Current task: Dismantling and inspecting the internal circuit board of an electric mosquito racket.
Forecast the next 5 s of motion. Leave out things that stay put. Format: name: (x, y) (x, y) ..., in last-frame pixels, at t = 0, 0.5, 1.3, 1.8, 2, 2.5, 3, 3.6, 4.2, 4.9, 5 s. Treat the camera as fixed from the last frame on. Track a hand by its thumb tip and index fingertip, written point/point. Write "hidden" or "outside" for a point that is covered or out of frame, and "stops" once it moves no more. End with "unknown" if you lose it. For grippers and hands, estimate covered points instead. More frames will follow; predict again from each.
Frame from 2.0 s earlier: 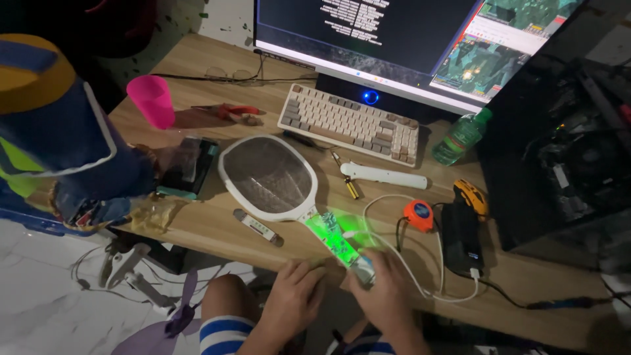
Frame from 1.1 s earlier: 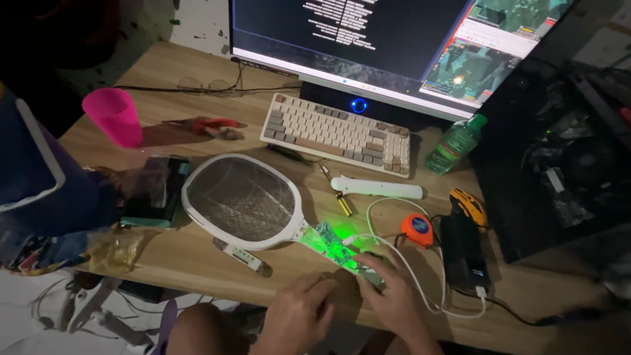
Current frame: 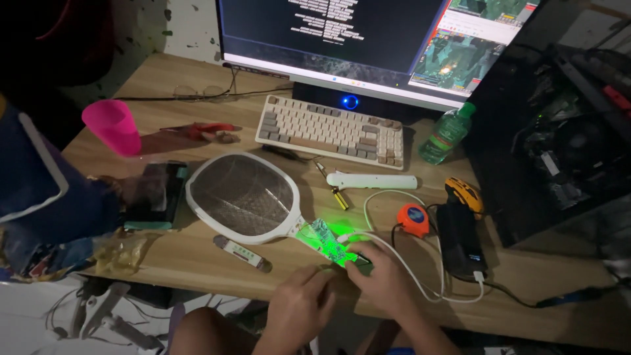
left hand: (331, 293)/(331, 275) (334, 283)/(331, 271) (334, 285)/(331, 269) (335, 285)/(332, 270) (334, 282)/(330, 270) (332, 280)/(329, 269) (333, 281)/(330, 268) (331, 278)/(327, 273) (331, 271)/(326, 269) stops

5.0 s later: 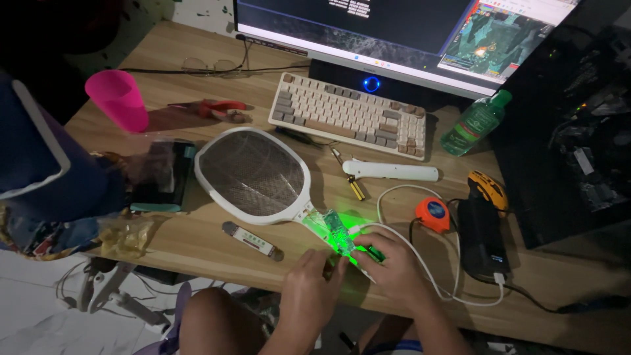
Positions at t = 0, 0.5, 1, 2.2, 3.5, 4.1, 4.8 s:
blue cylindrical battery: (375, 253) (373, 254) (373, 254) (372, 255) (371, 238) stops
left hand: (344, 261)/(332, 259) (342, 259)/(332, 253) (340, 258)/(331, 256) (332, 259)/(329, 253) (327, 258)/(327, 250) (323, 267)/(327, 251) (331, 257)/(327, 251)
right hand: (356, 255)/(357, 242) (354, 256)/(358, 243) (353, 256)/(356, 242) (352, 255)/(354, 243) (353, 235)/(350, 230) stops

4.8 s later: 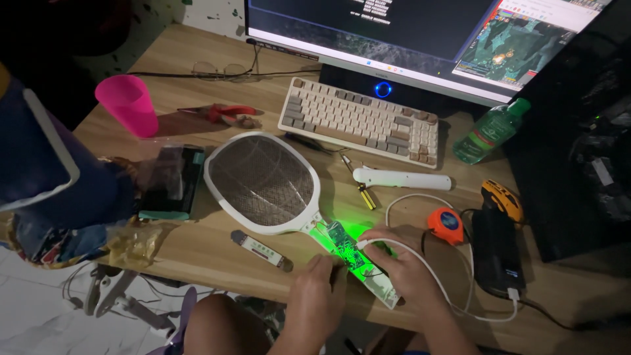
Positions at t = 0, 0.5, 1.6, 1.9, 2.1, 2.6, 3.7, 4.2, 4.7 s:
blue cylindrical battery: (385, 250) (383, 250) (383, 245) (373, 263) stops
left hand: (343, 271)/(339, 265) (341, 271)/(339, 263) (339, 265)/(336, 259) (337, 265)/(334, 260) stops

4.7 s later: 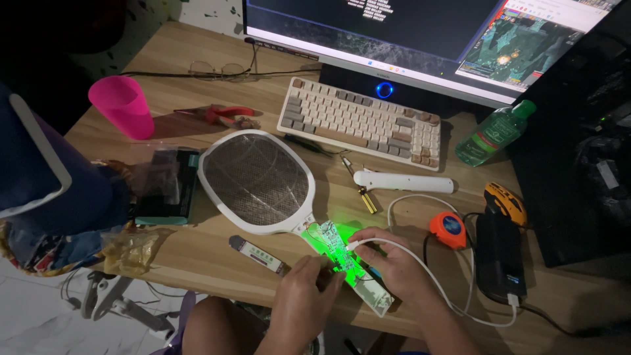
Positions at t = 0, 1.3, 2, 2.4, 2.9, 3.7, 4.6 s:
green circuit board: (339, 248) (341, 258) (344, 266) (341, 267) (341, 265) (332, 251) (333, 252)
white USB cable: (447, 296) (430, 294) (426, 294) (425, 295) (419, 292) stops
left hand: (340, 277)/(329, 268) (345, 284)/(328, 274) (346, 286)/(331, 276) (346, 288)/(334, 279) (344, 287)/(335, 279) (328, 267)/(322, 261) (330, 271)/(325, 263)
right hand: (357, 250)/(353, 244) (528, 294)/(534, 291) (503, 290)/(511, 295) (498, 287)/(509, 295) (492, 294)/(502, 302) outside outside

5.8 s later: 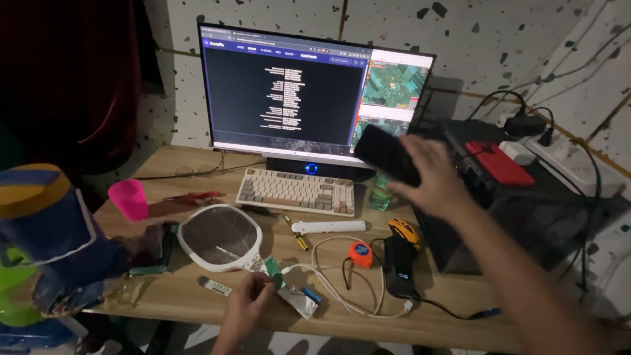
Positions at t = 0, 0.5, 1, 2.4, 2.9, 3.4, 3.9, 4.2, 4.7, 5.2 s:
black smartphone: (386, 155) (301, 244) (213, 316) (196, 304) (343, 271) (575, 306) outside outside outside outside
left hand: (271, 286)/(270, 284) (242, 279)/(250, 276) (136, 319)/(180, 276) (128, 297)/(165, 274) (314, 256)/(327, 236) (616, 342)/(594, 291) outside outside unknown
right hand: (390, 187)/(404, 135) (305, 281)/(313, 222) outside/(225, 290) (204, 346)/(212, 267) (340, 318)/(375, 247) outside/(624, 310) outside unknown

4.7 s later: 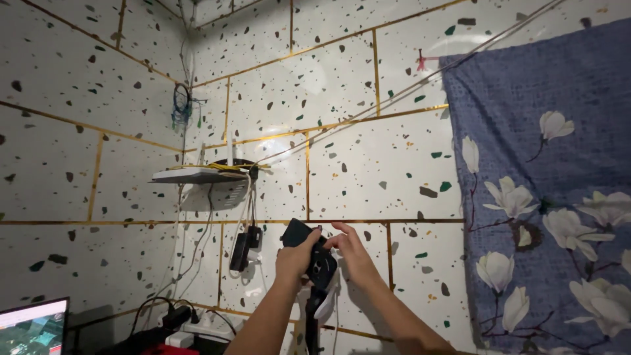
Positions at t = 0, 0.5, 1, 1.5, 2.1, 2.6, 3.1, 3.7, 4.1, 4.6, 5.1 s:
black smartphone: (317, 264) (274, 308) (248, 337) (260, 308) (304, 259) (304, 241) (302, 226) (304, 228) (303, 230) (309, 225) (311, 227)
left hand: (319, 230)/(315, 252) (267, 269)/(292, 288) (237, 298)/(269, 354) (251, 328)/(258, 309) (304, 241)/(314, 265) (314, 226)/(304, 242) (313, 210)/(290, 223) (315, 211)/(298, 233) (310, 211)/(295, 232) (318, 209)/(288, 226) (318, 209)/(285, 231)
right hand: (342, 235)/(333, 226) outside/(290, 293) outside/(256, 308) (265, 349)/(280, 272) (337, 246)/(336, 226) (329, 235)/(329, 221) (338, 232)/(344, 226) (337, 221)/(342, 216) (331, 241)/(344, 222) (316, 250)/(338, 220) (319, 254)/(336, 225)

